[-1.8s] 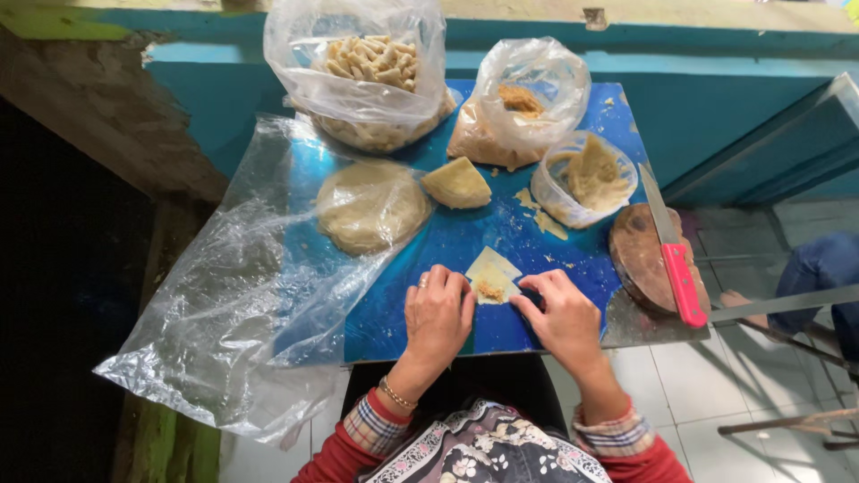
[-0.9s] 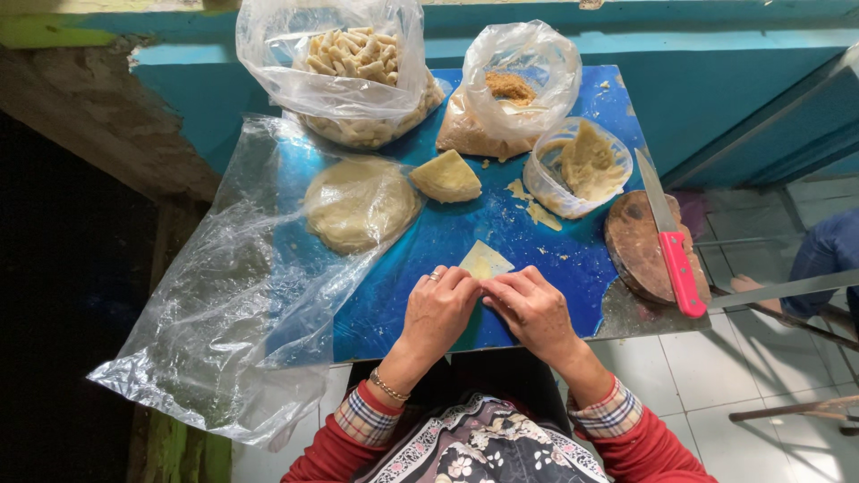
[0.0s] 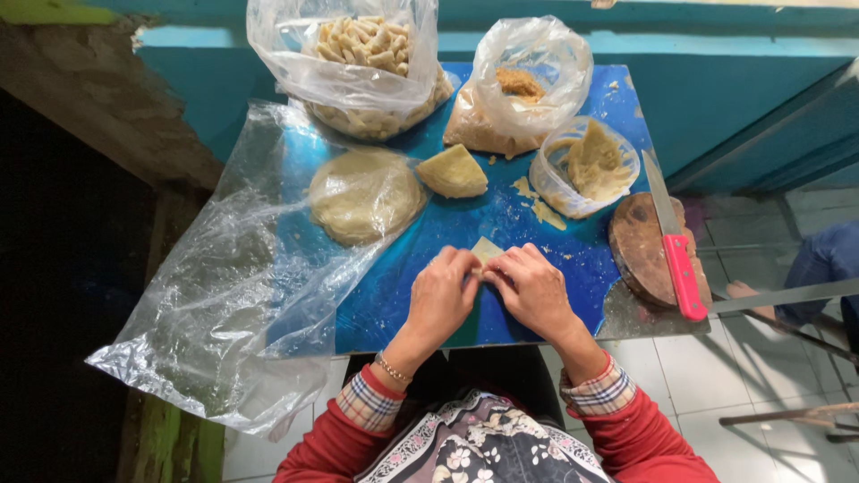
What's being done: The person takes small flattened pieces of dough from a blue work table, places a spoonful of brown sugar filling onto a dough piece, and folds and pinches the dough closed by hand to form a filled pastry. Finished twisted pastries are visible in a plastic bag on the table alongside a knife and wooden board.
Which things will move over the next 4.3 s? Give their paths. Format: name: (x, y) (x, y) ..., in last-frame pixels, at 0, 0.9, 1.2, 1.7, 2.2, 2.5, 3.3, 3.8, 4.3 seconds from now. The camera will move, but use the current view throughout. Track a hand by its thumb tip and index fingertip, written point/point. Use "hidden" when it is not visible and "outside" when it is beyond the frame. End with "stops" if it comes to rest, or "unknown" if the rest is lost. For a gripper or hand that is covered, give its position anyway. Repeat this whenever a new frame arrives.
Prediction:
small pale dough wrapper: (483, 260) (504, 275) (497, 288) (491, 273) (469, 250) (482, 236) (475, 238) hidden hidden
small pale dough wrapper: hidden hidden hidden hidden hidden hidden (463, 268) (460, 284) (488, 265)
left hand: (480, 274)/(475, 270) (488, 282)/(490, 282) (477, 290)/(476, 290) (484, 281)/(479, 282) (459, 273)/(461, 252) (443, 293)/(446, 280) (428, 271)/(425, 253) (428, 283)/(425, 270) (455, 267)/(450, 259)
right hand: (491, 275)/(496, 270) (507, 299)/(515, 291) (506, 294)/(510, 288) (496, 280)/(502, 274) (482, 269)/(480, 249) (499, 233)/(500, 221) (472, 232)/(472, 222) (435, 57)/(435, 44) (511, 262)/(497, 255)

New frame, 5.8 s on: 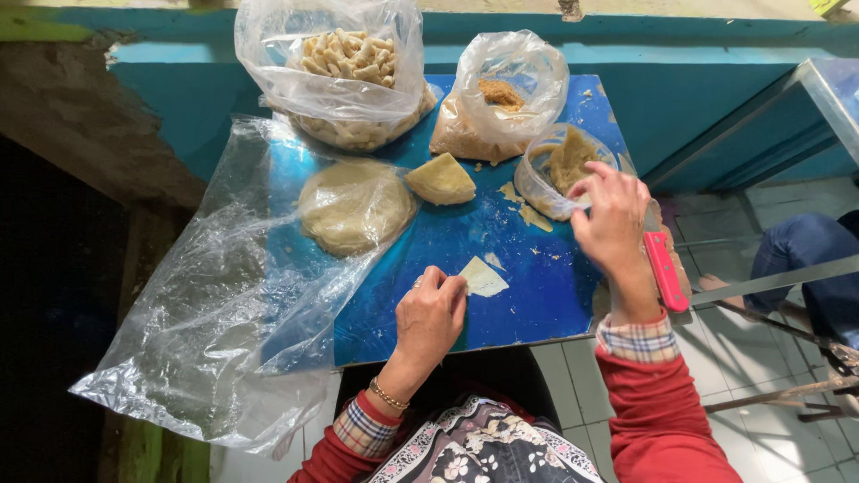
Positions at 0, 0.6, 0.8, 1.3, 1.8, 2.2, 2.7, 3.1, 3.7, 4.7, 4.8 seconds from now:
small white plastic spoon: hidden hidden hidden hidden (534, 112) (496, 264) (494, 270) (535, 155) (499, 106) stops
left hand: (463, 291)/(461, 287) (456, 293)/(453, 291) (456, 291)/(453, 291) (459, 281)/(456, 281) (460, 287)/(460, 284) (471, 297)/(479, 277) (475, 303)/(483, 284) (455, 286)/(454, 276) (460, 289)/(445, 285) (474, 289)/(473, 287) (472, 284)/(471, 285)
right hand: (570, 213)/(569, 195) (531, 246)/(506, 240) (533, 111)/(529, 93) (495, 98)/(489, 101) (555, 107)/(544, 113) (529, 267)/(527, 264) (525, 271)/(525, 270) (570, 159)/(566, 158) (500, 283)/(509, 277) (484, 296)/(483, 284) (484, 288)/(485, 280)

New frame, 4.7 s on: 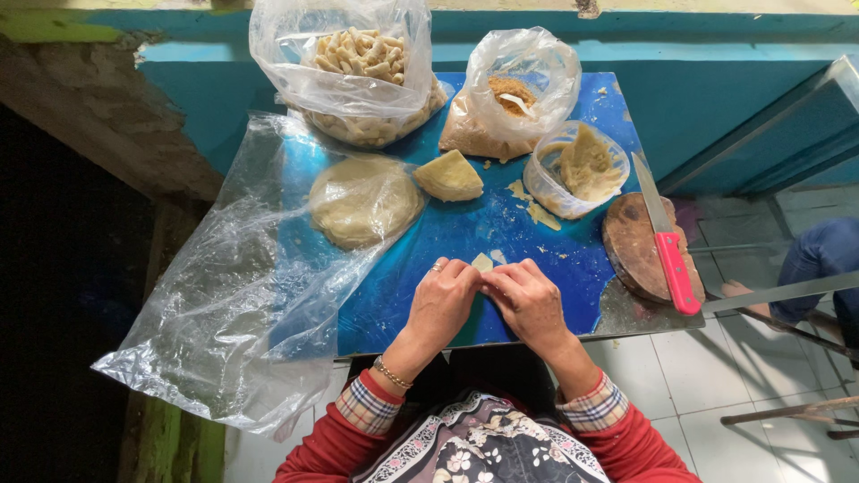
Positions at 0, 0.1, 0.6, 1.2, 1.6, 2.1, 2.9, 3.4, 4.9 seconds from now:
small pale dough wrapper: (482, 267) (482, 267) (481, 268) (479, 268) (484, 263) (479, 263) (366, 4) hidden hidden
left hand: (477, 281)/(475, 280) (475, 277)/(474, 277) (474, 269)/(468, 268) (468, 266)/(465, 266) (473, 267)/(469, 269) (467, 267)/(467, 263) (450, 264)/(455, 252) (449, 265)/(450, 259) (433, 271)/(420, 268)
right hand: (486, 289)/(486, 277) (487, 281)/(488, 273) (484, 280)/(488, 275) (482, 281)/(486, 276) (487, 270)/(489, 258) (485, 278)/(477, 261) (379, 7)/outside (431, 166)/(435, 157) (472, 262)/(470, 249)

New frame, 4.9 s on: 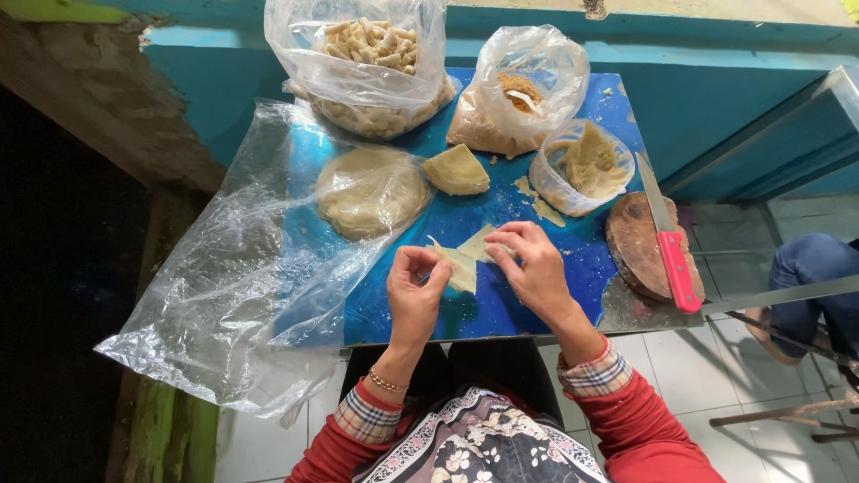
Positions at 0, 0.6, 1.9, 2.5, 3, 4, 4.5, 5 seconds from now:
small pale dough wrapper: (456, 268) (458, 268) (503, 269) (483, 268) (478, 262) (497, 280) (495, 261) (490, 263)
left hand: (446, 261)/(433, 258) (461, 291)/(460, 283) (498, 287)/(501, 286) (457, 236)/(455, 236) (442, 239)/(438, 239) (498, 284)/(492, 283) (477, 262)/(481, 256) (475, 284)/(480, 279)
right hand: (485, 253)/(484, 241) (516, 239)/(512, 230) (594, 209)/(606, 184) (495, 278)/(499, 269) (498, 263)/(495, 256) (502, 292)/(504, 277) (514, 255)/(509, 247) (514, 282)/(502, 269)

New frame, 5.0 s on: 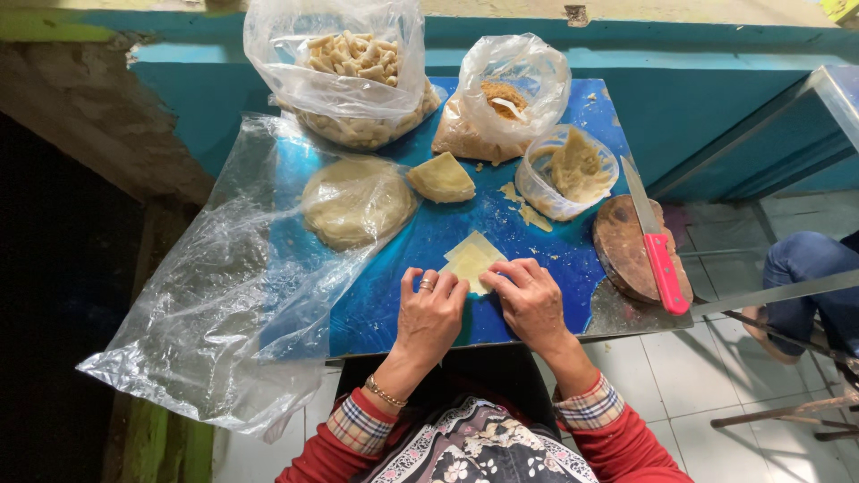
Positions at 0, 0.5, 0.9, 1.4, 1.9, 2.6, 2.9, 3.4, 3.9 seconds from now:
small pale dough wrapper: (474, 250) (474, 250) (474, 250) (466, 250) (476, 237) (479, 230) stops
left hand: (457, 292)/(463, 287) (466, 286)/(462, 288) (461, 285)/(455, 291) (455, 283)/(458, 278) (457, 286)/(457, 287) (457, 258)/(465, 236) (451, 259)/(460, 240) (448, 253)/(448, 249) (448, 256)/(454, 231)
right hand: (498, 288)/(485, 276) (575, 221)/(576, 197) (575, 218)/(577, 201) (497, 276)/(456, 261) (522, 232)/(477, 216) (524, 231)/(483, 214) (535, 235)/(504, 227) (511, 91)/(514, 92) (525, 82)/(524, 83)

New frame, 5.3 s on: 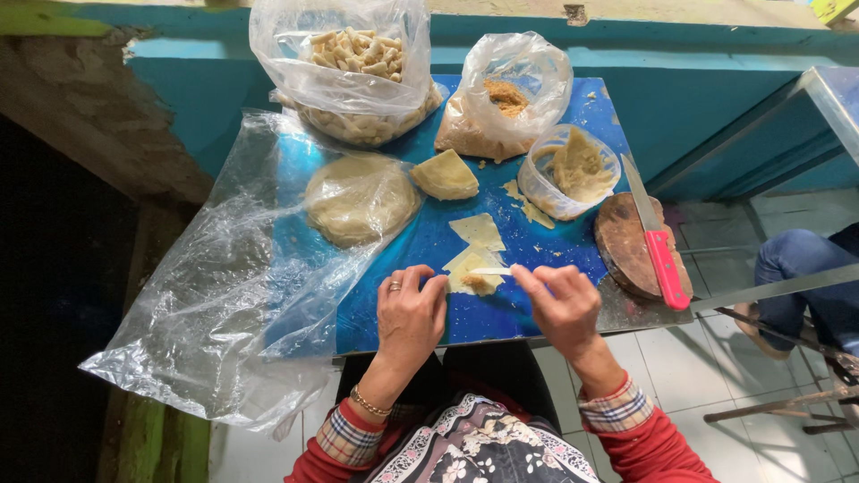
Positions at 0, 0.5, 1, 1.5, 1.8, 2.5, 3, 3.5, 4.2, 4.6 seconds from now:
small white plastic spoon: (491, 274) (529, 98) (504, 105) stops
small pale dough wrapper: (472, 278) (472, 278) (472, 277) (472, 292) (474, 292) (469, 284) (470, 297) (469, 295) (475, 306) (477, 302)
left hand: (443, 291)/(444, 282) (444, 284)/(437, 279) (449, 284)/(445, 280) (450, 293)/(446, 289) (474, 308)/(469, 292) (466, 308)/(469, 298) (453, 318)/(462, 311) (458, 301)/(455, 299) (471, 315)/(466, 316) (470, 306)/(466, 306)
right hand: (526, 280)/(515, 269) (541, 85)/(545, 80) (496, 282)/(503, 272) (490, 302)/(497, 291) (482, 310)/(489, 288) (475, 313)/(474, 291) (480, 319)/(474, 310) (477, 306)/(473, 300) (481, 313)/(488, 301) (481, 313)/(484, 304)

